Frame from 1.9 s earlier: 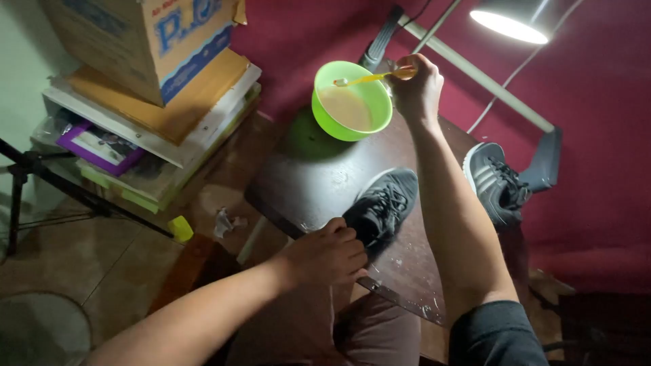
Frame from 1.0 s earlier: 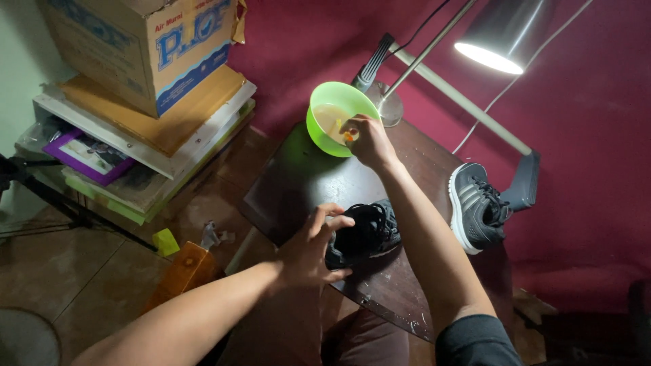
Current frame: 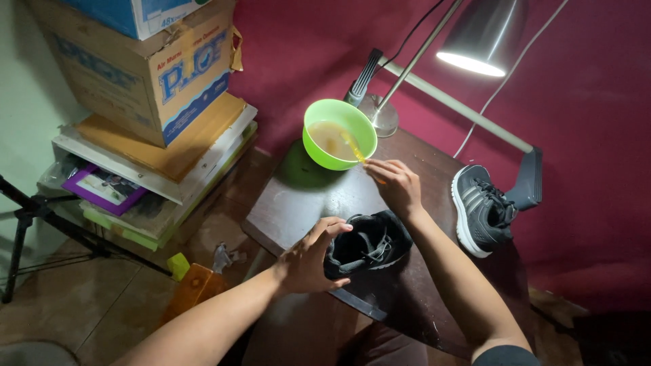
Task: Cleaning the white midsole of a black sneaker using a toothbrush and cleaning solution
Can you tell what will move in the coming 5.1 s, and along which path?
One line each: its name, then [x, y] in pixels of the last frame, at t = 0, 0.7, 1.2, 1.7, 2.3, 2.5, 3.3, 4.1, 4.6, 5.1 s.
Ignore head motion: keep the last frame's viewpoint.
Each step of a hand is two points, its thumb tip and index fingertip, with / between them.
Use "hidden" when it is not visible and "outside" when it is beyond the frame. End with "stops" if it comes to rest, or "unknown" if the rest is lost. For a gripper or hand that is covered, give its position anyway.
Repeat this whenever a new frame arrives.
yellow toothbrush: [362, 159] [359, 154] [371, 149] [361, 157] [369, 147] [359, 156] [381, 151] [408, 160] [420, 168] [411, 179]
right hand: [370, 169]/[365, 168] [367, 169]/[362, 169] [377, 170]/[371, 165] [367, 173]/[364, 169] [375, 170]/[369, 163] [368, 172]/[362, 167] [385, 156]/[385, 154] [410, 161]/[410, 162] [421, 185]/[420, 179] [412, 192]/[413, 185]

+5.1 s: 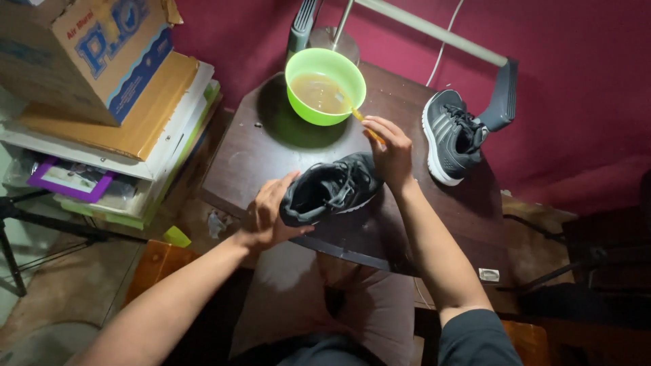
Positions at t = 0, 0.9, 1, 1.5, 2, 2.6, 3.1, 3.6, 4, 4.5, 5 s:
yellow toothbrush: [360, 117] [374, 108] [371, 108] [374, 127] [366, 122] [373, 126] [365, 122] [370, 115] [367, 106] [377, 111] [375, 216]
black sneaker with white midsole: [332, 190] [325, 167] [328, 166] [329, 167] [325, 169] [333, 173] [325, 171] [316, 171] [327, 170] [331, 170] [334, 171]
left hand: [315, 229]/[297, 173] [313, 194]/[278, 136] [325, 198]/[291, 129] [311, 186]/[305, 186] [306, 189]/[304, 184] [286, 151]/[252, 158] [286, 207]/[285, 189] [294, 219]/[266, 155] [320, 214]/[282, 183] [325, 216]/[296, 183] [327, 215]/[296, 185]
right hand: [363, 130]/[362, 123] [378, 123]/[375, 117] [372, 125]/[372, 116] [376, 140]/[375, 134] [370, 133]/[366, 128] [377, 138]/[374, 135] [369, 133]/[366, 128] [370, 128]/[371, 116] [371, 129]/[369, 115] [394, 125]/[389, 113] [388, 220]/[384, 229]

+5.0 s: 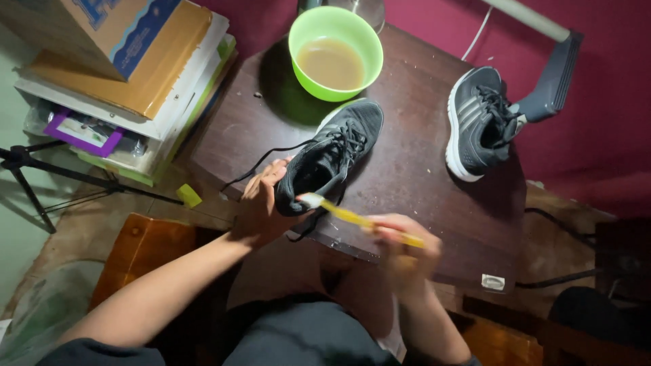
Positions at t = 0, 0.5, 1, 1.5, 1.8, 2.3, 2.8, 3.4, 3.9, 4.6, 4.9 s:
yellow toothbrush: [361, 221] [343, 221] [332, 230] [350, 233] [357, 231] [353, 211] [365, 252] [357, 232] [349, 207] [376, 198] [380, 191]
left hand: [318, 204]/[286, 169] [315, 209]/[288, 171] [316, 213]/[293, 174] [318, 224]/[296, 177] [285, 192]/[295, 184] [311, 225]/[297, 182] [314, 218]/[290, 174] [315, 212]/[295, 176] [316, 218]/[288, 172] [313, 218]/[289, 173] [315, 213]/[291, 174]
right hand: [374, 229]/[371, 235] [359, 229]/[343, 223] [341, 243]/[329, 232] [355, 247]/[351, 239] [359, 244]/[359, 244] [357, 224]/[355, 221] [388, 260]/[371, 255] [366, 230]/[366, 233] [366, 206]/[358, 205] [388, 205]/[386, 196] [399, 189]/[394, 193]

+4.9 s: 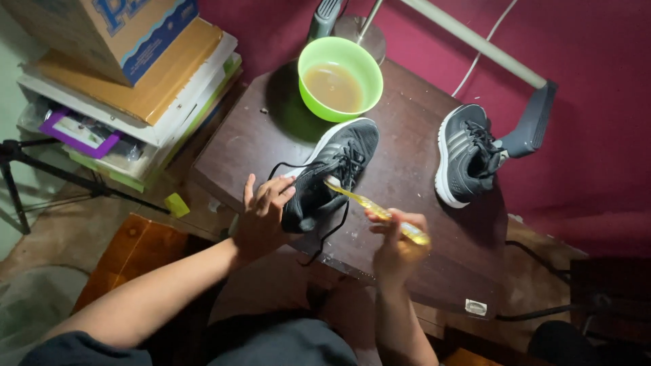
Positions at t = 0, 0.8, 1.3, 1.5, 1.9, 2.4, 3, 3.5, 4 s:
yellow toothbrush: [376, 209] [338, 210] [330, 206] [328, 206] [336, 198] [328, 232] [345, 216] [347, 230] [336, 238]
black sneaker with white midsole: [331, 174] [329, 178] [328, 180] [329, 178] [330, 177] [326, 180] [327, 184] [328, 189] [331, 188]
left hand: [312, 228]/[293, 188] [315, 239]/[291, 195] [315, 242]/[291, 197] [312, 233]/[291, 195] [317, 236]/[294, 196] [314, 230]/[297, 201] [303, 234]/[310, 213] [303, 234]/[316, 216] [302, 231]/[317, 214]
right hand: [395, 209]/[389, 212] [329, 221]/[326, 211] [322, 207]/[315, 200] [318, 211]/[319, 202] [332, 196]/[325, 194] [333, 251]/[318, 239] [354, 230]/[342, 220] [350, 245]/[343, 240] [333, 255]/[326, 255]

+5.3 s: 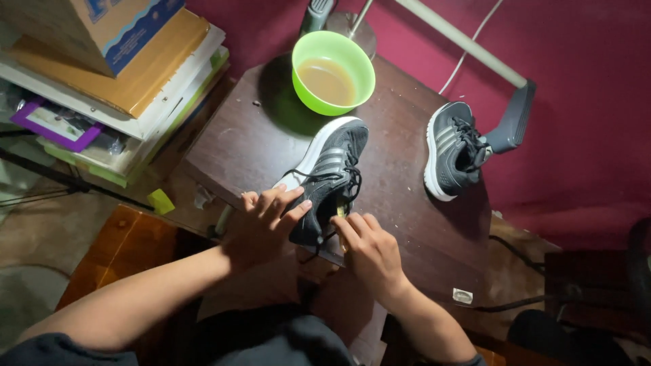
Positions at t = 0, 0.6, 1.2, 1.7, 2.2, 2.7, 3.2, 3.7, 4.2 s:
yellow toothbrush: [342, 216] [346, 215] [346, 230] [331, 224] [331, 220] [343, 201] [354, 213] [366, 226] [375, 225]
left hand: [308, 232]/[307, 202] [303, 227]/[311, 204] [313, 231]/[299, 192] [316, 239]/[301, 200] [318, 238]/[297, 190] [311, 226]/[291, 185] [307, 238]/[293, 192] [310, 237]/[297, 192] [309, 235]/[300, 196]
right hand: [346, 232]/[335, 220] [351, 228]/[345, 227] [331, 237]/[341, 231] [332, 223]/[325, 211] [338, 235]/[318, 224] [341, 193]/[340, 197] [343, 216]/[351, 206] [352, 224]/[365, 217] [374, 225]/[379, 234]

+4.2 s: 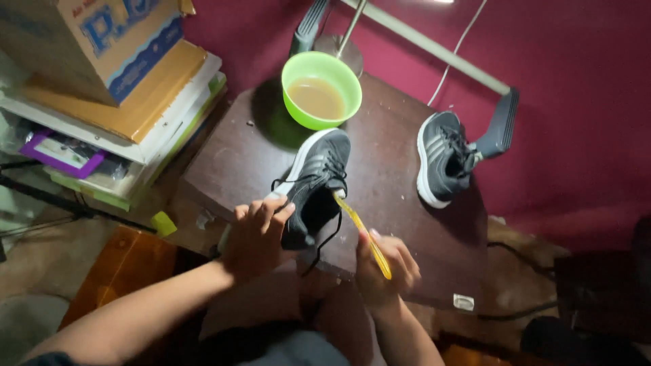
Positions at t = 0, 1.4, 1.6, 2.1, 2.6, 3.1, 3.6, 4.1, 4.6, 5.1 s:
yellow toothbrush: [363, 232] [372, 240] [373, 252] [359, 246] [364, 253] [338, 246] [316, 248] [321, 243] [337, 232] [340, 231]
left hand: [302, 246]/[291, 208] [286, 235]/[296, 215] [286, 237]/[296, 220] [287, 236]/[295, 220] [306, 246]/[283, 211] [304, 240]/[280, 214] [306, 253]/[286, 215] [309, 260]/[282, 214] [311, 258]/[286, 217] [311, 261]/[291, 222]
right hand: [362, 231]/[367, 240] [380, 239]/[380, 263] [381, 250]/[381, 273] [359, 234]/[377, 269] [388, 264]/[380, 273] [330, 272]/[343, 267] [306, 264]/[305, 274] [314, 257]/[313, 257] [327, 254]/[329, 254] [326, 248]/[332, 257]

